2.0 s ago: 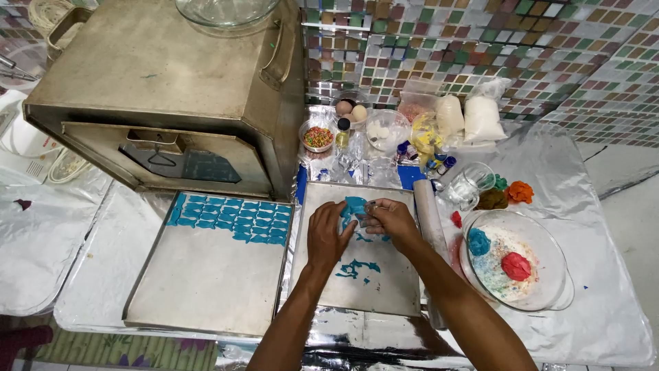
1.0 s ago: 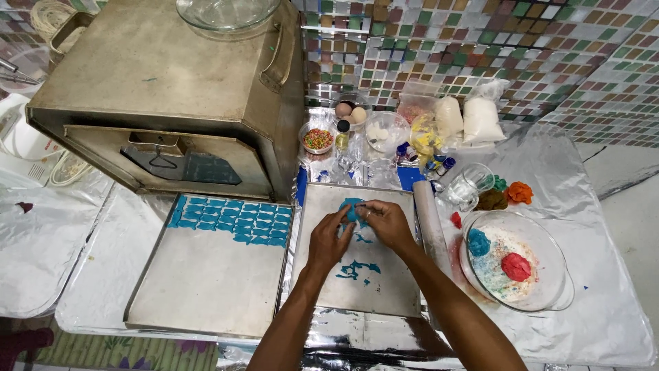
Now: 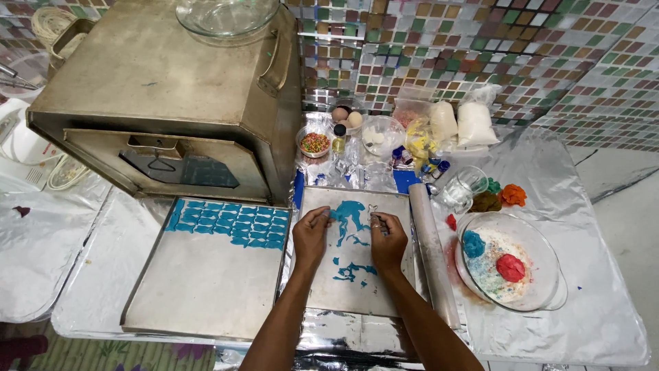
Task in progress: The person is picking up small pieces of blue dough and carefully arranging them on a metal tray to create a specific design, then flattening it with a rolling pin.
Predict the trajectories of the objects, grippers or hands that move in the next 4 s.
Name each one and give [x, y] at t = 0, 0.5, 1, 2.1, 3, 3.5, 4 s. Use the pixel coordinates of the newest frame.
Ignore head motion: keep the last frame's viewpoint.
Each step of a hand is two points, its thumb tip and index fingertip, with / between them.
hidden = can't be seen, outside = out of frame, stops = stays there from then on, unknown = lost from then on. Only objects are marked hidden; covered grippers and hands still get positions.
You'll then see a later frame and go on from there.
fish-shaped blue dough piece: [332, 214] [296, 215] hidden [217, 239] [218, 239] [221, 239] hidden
left hand: [325, 215]/[329, 208] [286, 214]/[286, 208] [215, 238]/[218, 232] [212, 246]/[208, 237] [209, 245]/[211, 239] [213, 241]/[205, 239] [217, 232]/[213, 229]

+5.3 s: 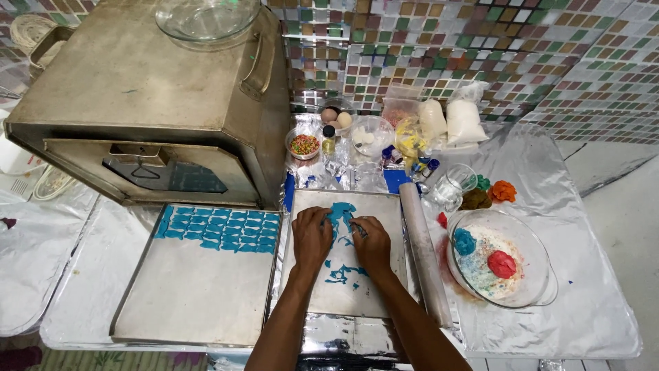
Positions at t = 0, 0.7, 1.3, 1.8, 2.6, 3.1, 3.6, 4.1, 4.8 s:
right hand: [355, 229]/[350, 223] [351, 229]/[349, 223] [355, 224]/[352, 219] [351, 228]/[351, 222] [355, 231]/[347, 207] [337, 219]/[339, 202] stops

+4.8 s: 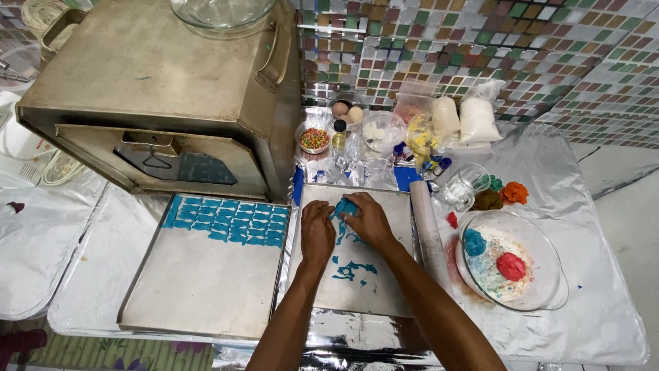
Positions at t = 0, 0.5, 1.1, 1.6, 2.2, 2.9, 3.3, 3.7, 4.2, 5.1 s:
right hand: [344, 213]/[344, 195] [342, 216]/[343, 197] [345, 217]/[346, 203] [349, 211]/[350, 216] [346, 214]/[349, 218] [342, 219]/[341, 201] [341, 217]/[346, 198] [349, 212]/[357, 189] [367, 210]/[380, 188] [367, 211]/[379, 189]

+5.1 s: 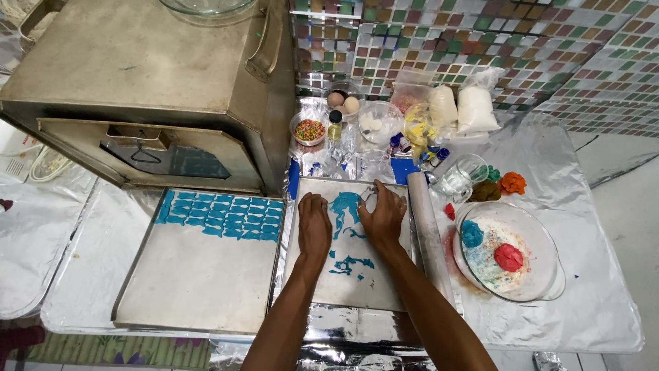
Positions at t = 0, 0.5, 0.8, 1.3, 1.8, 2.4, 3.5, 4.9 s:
left hand: [324, 204]/[326, 205] [320, 202]/[324, 203] [322, 208]/[327, 204] [328, 214]/[331, 216] [318, 210]/[324, 203] [308, 209]/[317, 198] [317, 209]/[326, 200] [327, 212]/[338, 201]
right hand: [364, 203]/[377, 181] [364, 203]/[376, 182] [362, 202]/[373, 183] [363, 203]/[372, 184] [356, 204]/[358, 195] [333, 210]/[342, 205] [352, 195]/[353, 195] [354, 202]/[354, 197]

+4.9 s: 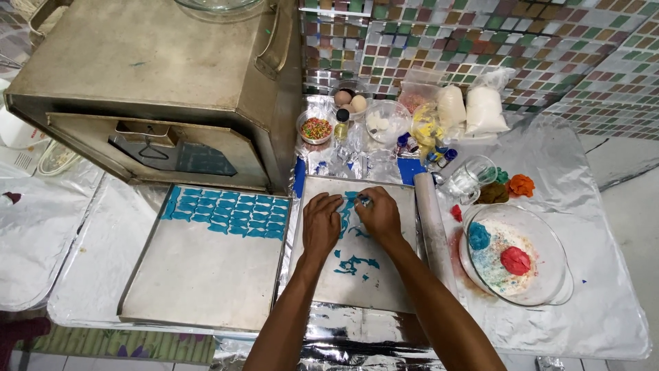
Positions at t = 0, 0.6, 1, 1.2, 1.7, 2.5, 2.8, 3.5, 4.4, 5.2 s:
fish-shaped blue dough piece: hidden [360, 195] [352, 203] [346, 206] [340, 205] [334, 196] [340, 216] [291, 198] hidden [195, 226]
left hand: [332, 211]/[344, 201] [335, 207]/[340, 203] [344, 212]/[346, 202] [348, 213]/[346, 202] [333, 201]/[336, 195] [327, 201]/[327, 193] [335, 212]/[337, 207] [286, 203]/[287, 195] [187, 228]/[189, 224] [190, 235]/[187, 225]

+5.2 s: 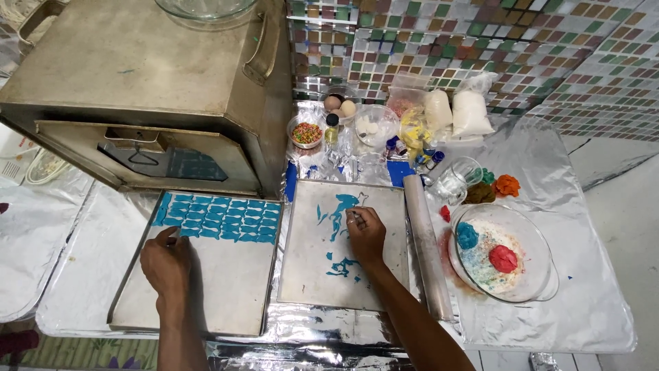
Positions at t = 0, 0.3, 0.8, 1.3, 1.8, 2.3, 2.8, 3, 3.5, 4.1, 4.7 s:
left hand: [182, 242]/[178, 232] [181, 239]/[179, 231] [175, 236]/[174, 230] [301, 211]/[304, 203] [321, 201]/[322, 194] stops
right hand: [351, 215]/[348, 213] [351, 215]/[348, 213] [352, 214]/[348, 212] [367, 212]/[362, 207] [368, 212]/[364, 208] [369, 204]/[370, 195] [358, 209]/[361, 189] [356, 213]/[357, 189] [356, 218]/[354, 188] stops

